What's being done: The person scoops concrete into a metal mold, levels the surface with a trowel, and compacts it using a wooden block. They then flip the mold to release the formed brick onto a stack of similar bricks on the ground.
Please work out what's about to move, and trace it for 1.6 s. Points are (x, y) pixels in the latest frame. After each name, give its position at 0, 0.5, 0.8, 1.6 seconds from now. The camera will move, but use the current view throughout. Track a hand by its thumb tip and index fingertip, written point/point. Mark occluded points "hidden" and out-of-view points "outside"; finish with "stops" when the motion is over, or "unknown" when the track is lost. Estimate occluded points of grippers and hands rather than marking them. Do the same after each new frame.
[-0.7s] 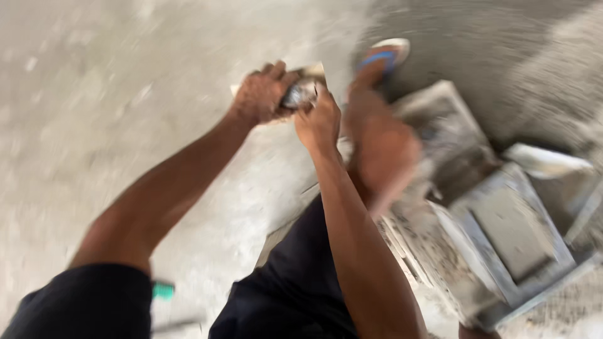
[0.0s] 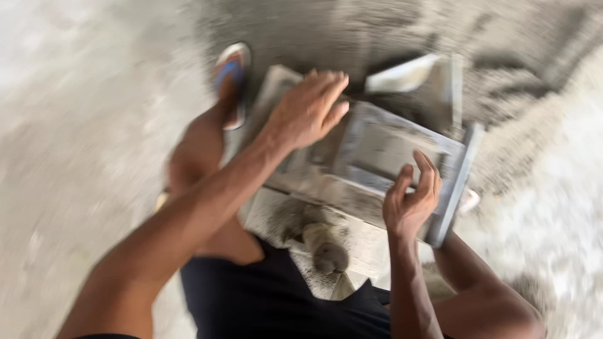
flat metal trowel: hidden (509, 316) (509, 316) (407, 311)
left hand: (343, 110)/(346, 79) (388, 179)/(398, 149) (499, 194)/(514, 162) (521, 334)/(507, 323)
right hand: (407, 172)/(410, 156) (406, 177)/(410, 145) (588, 286)/(585, 274) (424, 322)/(420, 329)

